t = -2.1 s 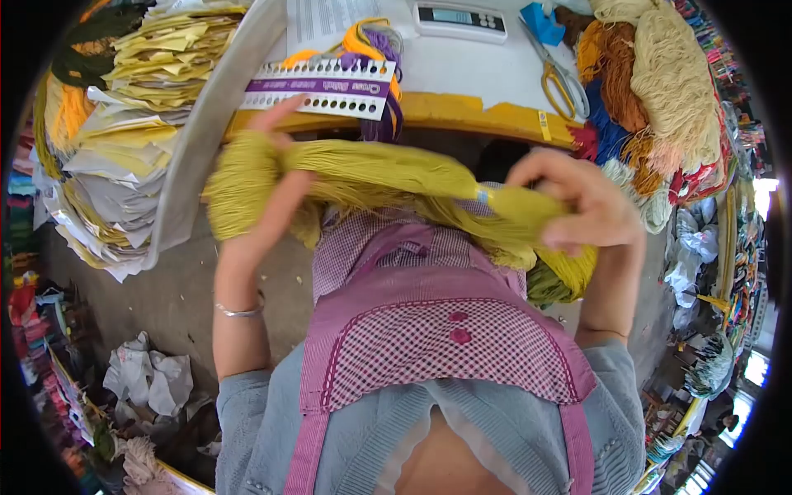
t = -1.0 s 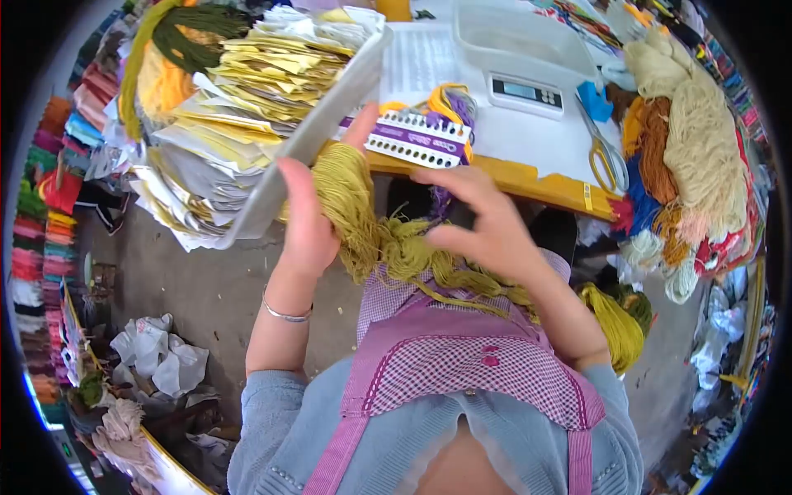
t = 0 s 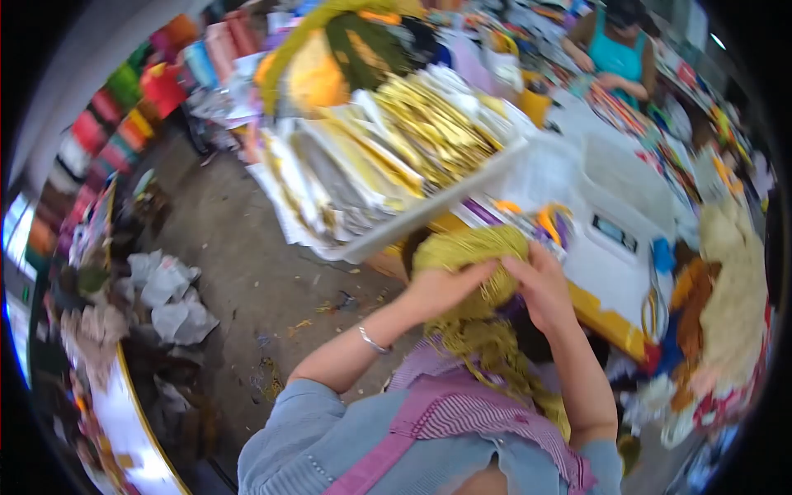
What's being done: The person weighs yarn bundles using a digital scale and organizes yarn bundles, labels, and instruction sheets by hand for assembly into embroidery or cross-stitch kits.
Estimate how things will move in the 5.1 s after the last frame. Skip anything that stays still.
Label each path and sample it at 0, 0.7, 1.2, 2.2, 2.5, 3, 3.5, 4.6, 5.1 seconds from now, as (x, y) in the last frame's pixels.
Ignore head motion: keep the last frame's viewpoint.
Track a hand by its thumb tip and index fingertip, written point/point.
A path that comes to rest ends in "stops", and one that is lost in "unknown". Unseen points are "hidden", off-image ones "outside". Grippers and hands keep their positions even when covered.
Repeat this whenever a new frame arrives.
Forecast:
olive-green yarn hank: (470, 257) (463, 268) (442, 307) (493, 280) (500, 292) (579, 275) (523, 152) (561, 243) (554, 230)
left hand: (490, 266)/(493, 246) (478, 269)/(483, 261) (321, 286)/(318, 297) (365, 290)/(375, 290) (477, 292)/(478, 284) (610, 178)/(642, 219) outside (582, 132)/(593, 165) (578, 199)/(580, 190)
right hand: (506, 260)/(495, 249) (502, 266)/(496, 251) (515, 315)/(512, 303) (584, 209)/(583, 226) (529, 264)/(496, 292) (667, 187)/(652, 186) (582, 249)/(573, 246) (590, 220)/(575, 208) (592, 210)/(581, 201)

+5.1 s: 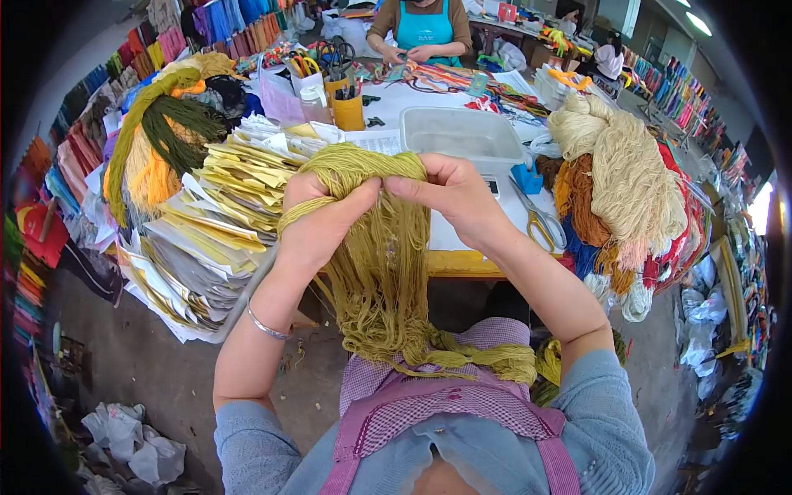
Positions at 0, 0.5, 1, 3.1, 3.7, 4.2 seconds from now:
olive-green yarn hank: (371, 223) (354, 246) (325, 251) hidden (301, 306) (403, 284)
olive-green yarn bundle: hidden hidden (396, 222) hidden (460, 145) (460, 145)
left hand: (378, 183)/(381, 173) (348, 192)/(356, 178) (298, 231)/(320, 222) unknown

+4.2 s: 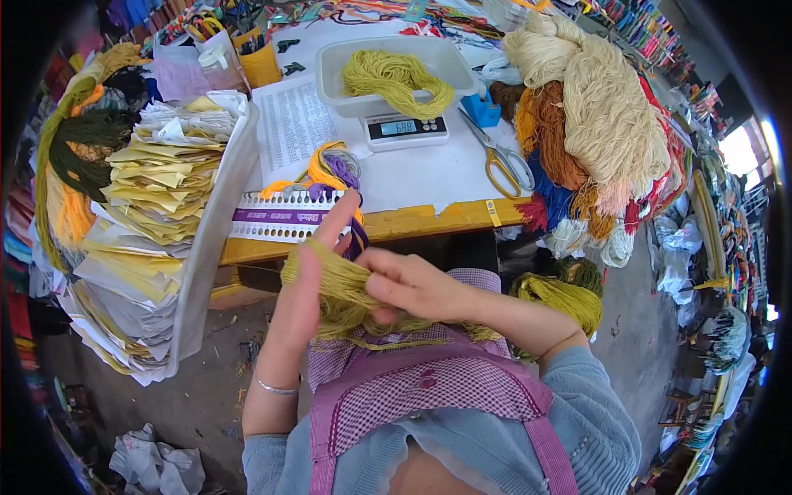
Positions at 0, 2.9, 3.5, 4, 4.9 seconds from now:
olive-green yarn hank: (332, 287) (273, 380) (266, 329) (256, 333) (259, 326)
left hand: (318, 247)/(349, 202) (245, 373)/(248, 378) (245, 335)/(250, 343) (248, 329)/(252, 339) (251, 329)/(255, 338)
right hand: (362, 286)/(362, 293) outside (447, 146)/(452, 114) (426, 97)/(432, 87) (420, 67)/(424, 66)

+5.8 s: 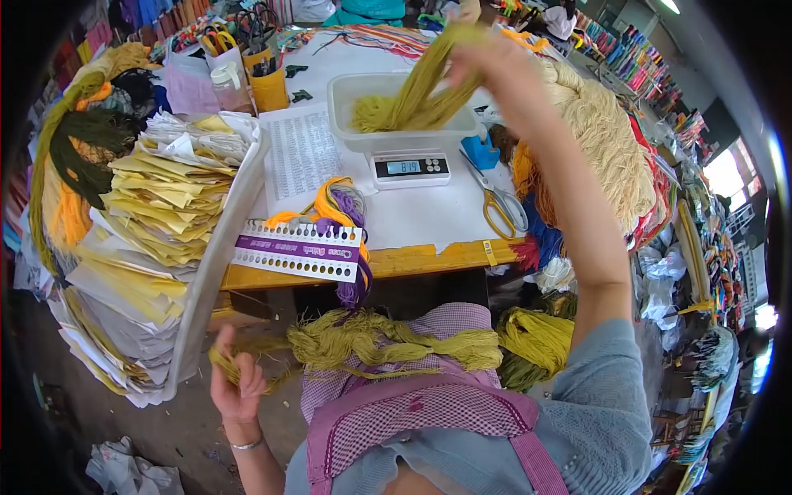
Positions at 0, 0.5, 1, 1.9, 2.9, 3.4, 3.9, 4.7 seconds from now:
olive-green yarn hank: (241, 356) (264, 352) (305, 313) (328, 318) (222, 476) (398, 331) (372, 319) (354, 313)
olive-green yarn bundle: (423, 89) (408, 385) (427, 309) (403, 297) (415, 327) (456, 334) (426, 322) (421, 333)
small yellow paper label: (489, 252) (489, 252) (489, 252) (489, 252) (489, 252) (489, 252) (481, 257) (406, 306)
left hand: (211, 360)/(225, 326) (349, 364)/(299, 235) (358, 295)/(369, 328) (376, 299)/(383, 289) (228, 430)/(218, 384) (447, 347)/(441, 279) (417, 323)/(406, 261) (406, 334)/(405, 268)
right hand: (465, 63)/(456, 69) (388, 326)/(392, 363) (435, 273)/(415, 310) (399, 300)/(396, 302) (417, 323)/(418, 303) (464, 313)/(464, 311) (491, 265)/(487, 272) (416, 311)/(424, 293)

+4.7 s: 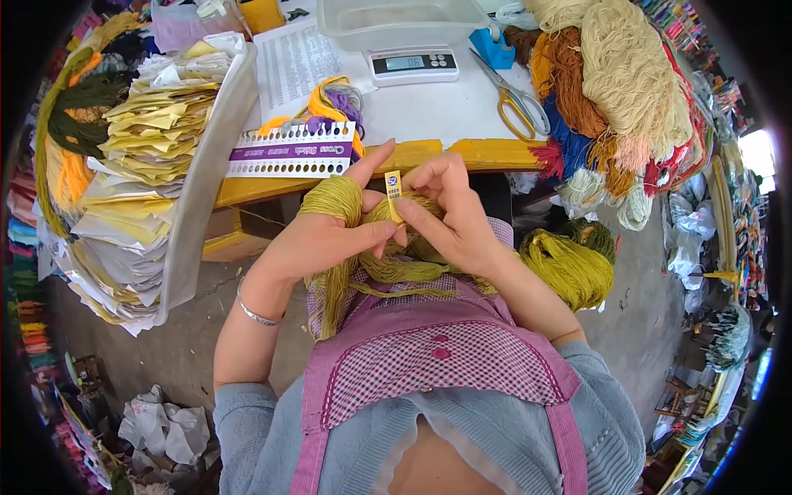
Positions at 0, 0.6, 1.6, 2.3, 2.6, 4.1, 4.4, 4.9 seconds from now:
olive-green yarn hank: (332, 204) (327, 207) (294, 192) (276, 197) (276, 198) (255, 220) (259, 230) (264, 229)
olive-green yarn bundle: (411, 229) (393, 241) (373, 203) (359, 202) (360, 202) (408, 242) (405, 220) hidden
large olive-green yarn skein: (408, 270) (408, 270) (408, 270) (408, 270) (408, 270) (392, 262) (400, 241) (408, 247)
small yellow paper label: (394, 196) (399, 225) (354, 194) hidden hidden hidden (451, 205) hidden
left hand: (391, 228)/(393, 153) (386, 223)/(391, 199) (346, 184)/(343, 182) (324, 187)/(321, 186) (325, 187)/(321, 185) (291, 187)/(307, 188) (293, 200)/(309, 201) (295, 204)/(309, 203)
right hand: (406, 202)/(415, 181) (405, 222)/(402, 224) (521, 48)/(515, 48) (502, 46)/(503, 50) (505, 55)/(501, 61) (444, 265)/(447, 250) (443, 221)/(450, 213) (459, 266)/(460, 249)

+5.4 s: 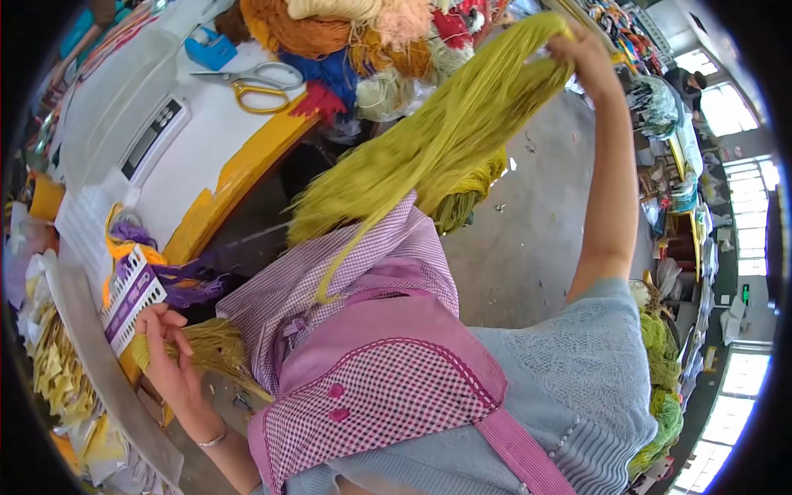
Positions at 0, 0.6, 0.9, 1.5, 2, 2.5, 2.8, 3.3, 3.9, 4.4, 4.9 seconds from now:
olive-green yarn hank: (198, 346) (197, 340) (195, 339) (252, 376) (235, 353) (189, 350) (195, 333) (178, 373) hidden hidden hidden
large olive-green yarn skein: (433, 136) (537, 69) (451, 153) stops
left hand: (148, 315)/(160, 308) (152, 300)/(166, 297) (147, 303)/(163, 299) (184, 432)/(312, 422) (226, 419)/(183, 393) (175, 394)/(149, 386) (184, 401)/(182, 393) (135, 467)/(130, 453) unknown
right hand: (550, 44)/(541, 30) (562, 95)/(565, 78) (466, 242)/(461, 220) (286, 379)/(255, 371) (181, 369)/(218, 413) (193, 427)/(147, 394) (185, 374)/(173, 357) (200, 440)/(165, 431) (119, 351)/(124, 348) (120, 240)/(118, 245) unknown

